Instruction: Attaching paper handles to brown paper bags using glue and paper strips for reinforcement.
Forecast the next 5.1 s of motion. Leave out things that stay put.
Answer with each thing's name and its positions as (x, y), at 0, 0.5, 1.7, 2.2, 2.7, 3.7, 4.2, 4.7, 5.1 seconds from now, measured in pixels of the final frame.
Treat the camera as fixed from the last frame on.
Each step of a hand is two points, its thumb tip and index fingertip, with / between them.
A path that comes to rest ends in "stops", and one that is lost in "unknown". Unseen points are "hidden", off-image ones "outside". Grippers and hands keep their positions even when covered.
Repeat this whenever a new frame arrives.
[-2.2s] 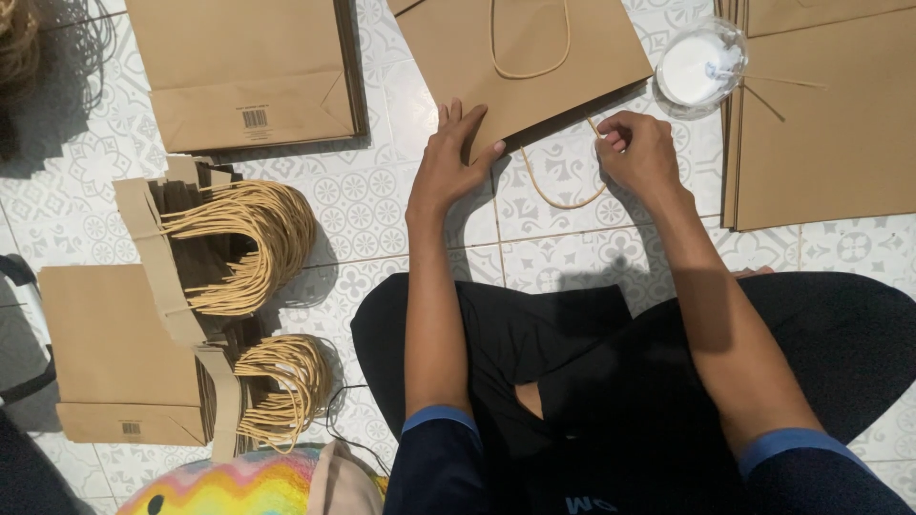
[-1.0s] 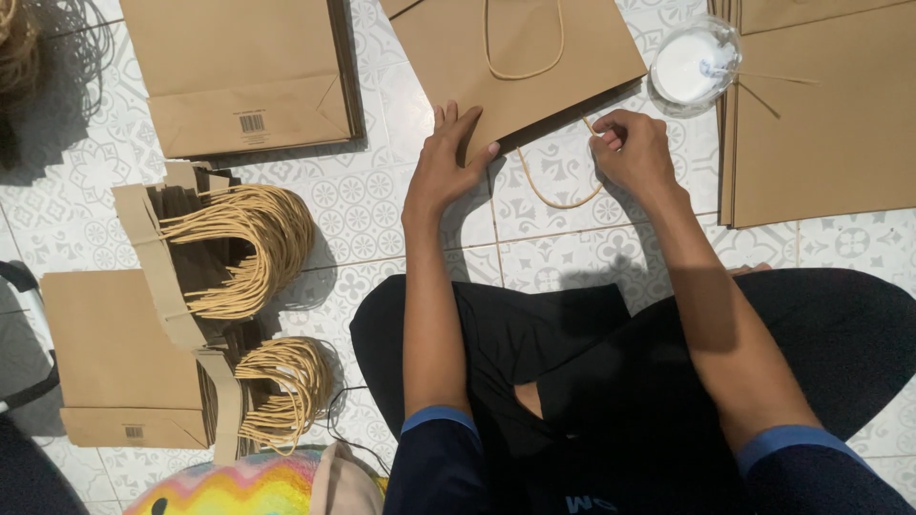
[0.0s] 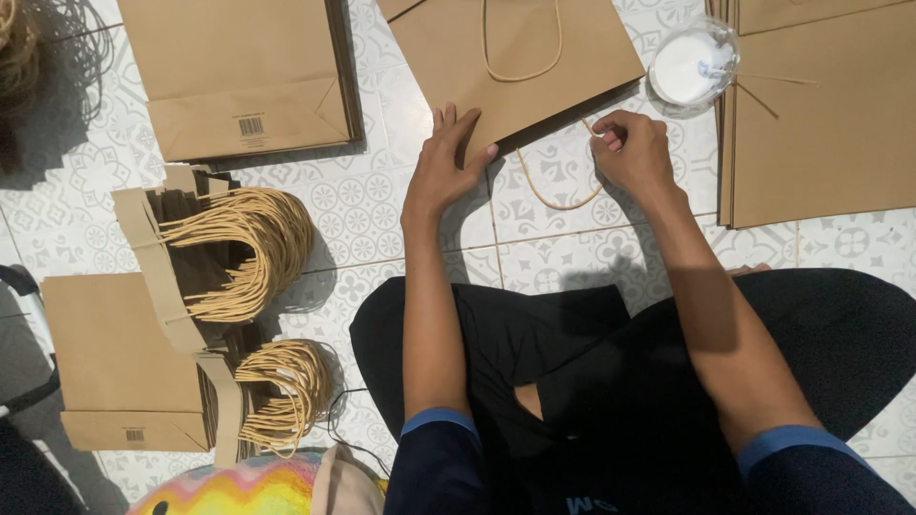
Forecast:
brown paper bag: (507, 46) (507, 46) (526, 97) (528, 132) (540, 121) stops
twisted paper handle with strip: (557, 169) (558, 169) (557, 264) stops
left hand: (496, 152)/(478, 114) (497, 152)/(478, 114) (481, 152)/(498, 125) (495, 156)/(488, 120) (507, 150)/(511, 120) (504, 186)/(514, 141) (499, 174)/(502, 128) (501, 187)/(513, 136) (503, 188)/(512, 134)
right hand: (599, 144)/(598, 132) (601, 142)/(600, 131) (513, 185)/(512, 147) (519, 182)/(517, 144) (516, 188)/(517, 150) (517, 184)/(515, 147) (549, 173)/(582, 119) (518, 187)/(523, 145) (526, 174)/(512, 136)

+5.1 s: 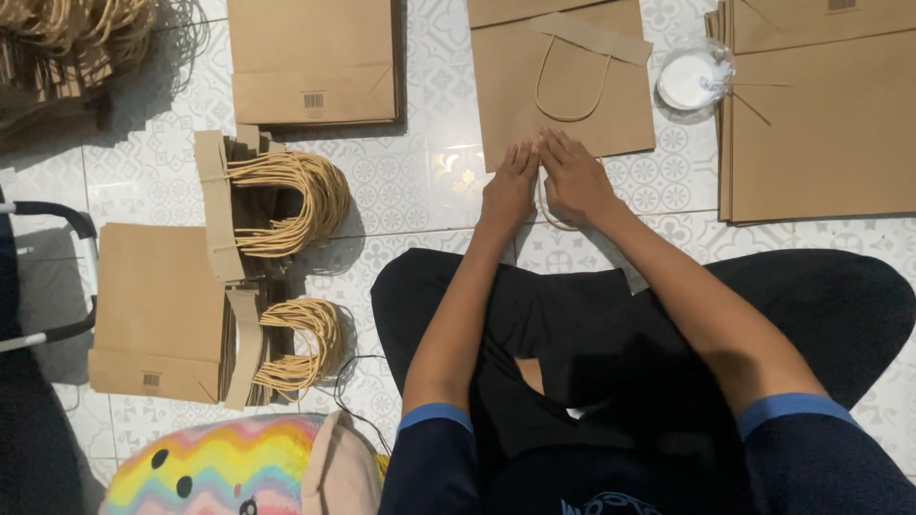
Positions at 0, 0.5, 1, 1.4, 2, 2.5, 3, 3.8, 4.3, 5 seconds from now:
brown paper bag: (561, 69) (561, 69) (561, 69) (561, 69) (561, 69) (561, 69) (561, 69) (561, 69) (526, 45) outside
twisted paper handle with strip: (552, 212) (552, 212) (552, 212) (552, 212) (552, 212) (552, 212) (552, 212) (552, 212) (552, 212) (631, 178)
twisted paper handle with strip: (582, 53) (582, 53) (582, 53) (582, 53) (582, 53) (582, 53) (582, 53) (549, 36) (510, 51) outside
left hand: (524, 195)/(536, 148) (528, 187)/(533, 147) (538, 182)/(556, 154) (563, 177)/(572, 146) (567, 172)/(579, 138) (566, 167)/(577, 138) (564, 169)/(575, 140) (540, 132)/(542, 101) (503, 133)/(500, 133) (483, 95)/(481, 93)
right hand: (546, 172)/(536, 138) (561, 184)/(558, 146) (588, 179)/(580, 143) (588, 167)/(582, 130) (596, 178)/(587, 140) (594, 169)/(583, 130) (606, 161)/(602, 123) (579, 189)/(566, 153) (598, 136)/(621, 115) (658, 62)/(658, 40)

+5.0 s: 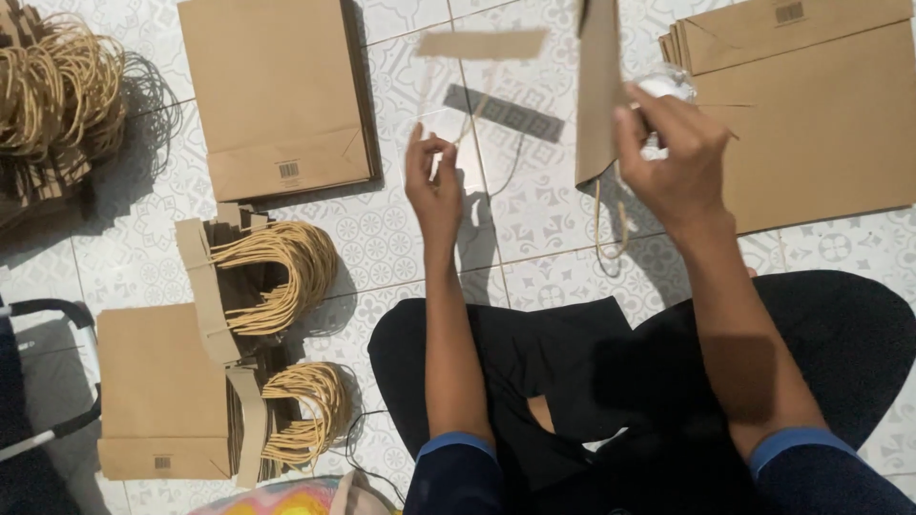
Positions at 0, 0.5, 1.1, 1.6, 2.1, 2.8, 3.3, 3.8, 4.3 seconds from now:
brown paper bag: (598, 86) (520, 84) (527, 93) stops
twisted paper handle with strip: (611, 229) (535, 235) stops
twisted paper handle with strip: (475, 60) (387, 39) (570, 80) (518, 145) (540, 150) (547, 153) (553, 143) (553, 138) (557, 130)
glue applicator stick: (723, 106) (723, 106) (723, 106) (723, 106) (723, 106) (723, 106) (696, 99) (713, 78) (609, 96)
left hand: (453, 152)/(452, 150) (410, 149)/(407, 151) (563, 181)/(547, 176) (475, 154)/(452, 152) (505, 172)/(506, 154) (506, 167)/(514, 165) (511, 156)/(524, 159) (513, 153)/(525, 160) (519, 147)/(532, 152)
right hand: (624, 113)/(621, 93) (532, 192)/(521, 176) (575, 122)/(565, 112) (543, 178)/(527, 181) (653, 130)/(658, 102) (719, 118)/(735, 95) (703, 93)/(710, 88) (751, 67)/(761, 63) (634, 91)/(645, 71)

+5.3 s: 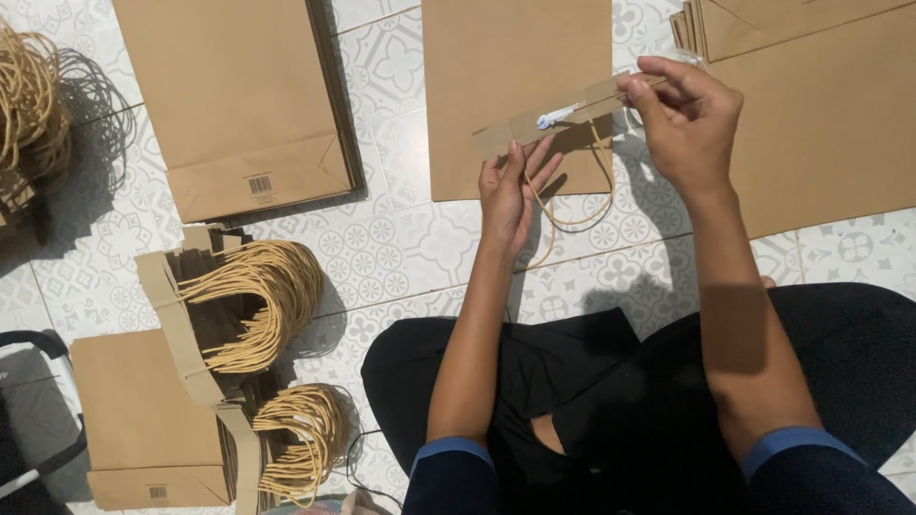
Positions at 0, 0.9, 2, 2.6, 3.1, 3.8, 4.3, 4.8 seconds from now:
glue applicator stick: (608, 99) (577, 113) (590, 107) (624, 90) (585, 112) (572, 120) (590, 110) (591, 110)
right hand: (633, 88)/(644, 63) (600, 102)/(609, 78) (618, 99)/(628, 74) (650, 80)/(661, 58) (609, 102)/(617, 78) (595, 111)/(600, 92) (607, 103)/(615, 80) (612, 104)/(621, 82)

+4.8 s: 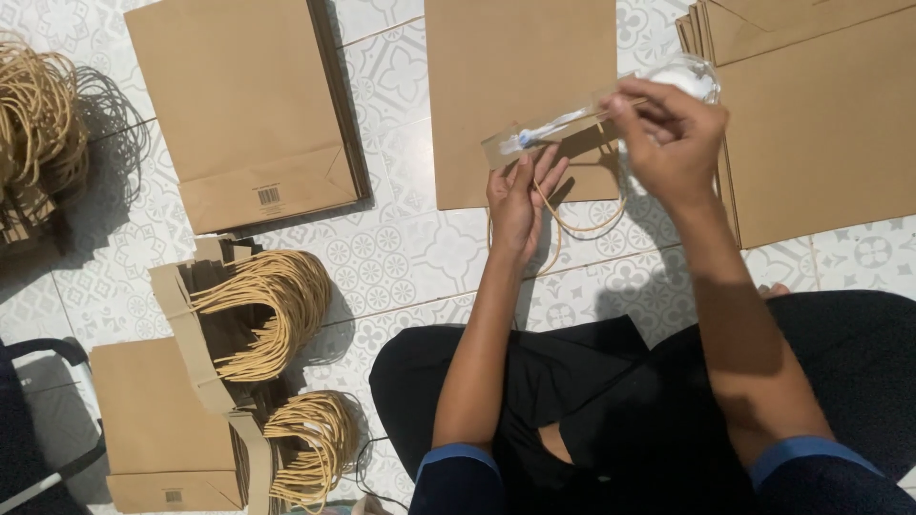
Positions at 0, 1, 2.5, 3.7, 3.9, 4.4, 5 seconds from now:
twisted paper handle with strip: (561, 136) (536, 135) (535, 129) (540, 129) stops
glue applicator stick: (590, 113) (677, 71) (671, 69) (669, 71) (716, 76) (702, 81) (674, 72)
left hand: (522, 159)/(529, 151) (501, 157)/(505, 146) (503, 156)/(497, 131) (507, 157)/(499, 129) (505, 156)/(502, 132) (504, 157)/(506, 140) (509, 158)/(511, 143)
right hand: (613, 106)/(622, 84) (716, 55)/(736, 34) (703, 56)/(714, 47) (708, 60)/(715, 48) (745, 54)/(750, 41) (719, 67)/(726, 56) (698, 57)/(713, 42)

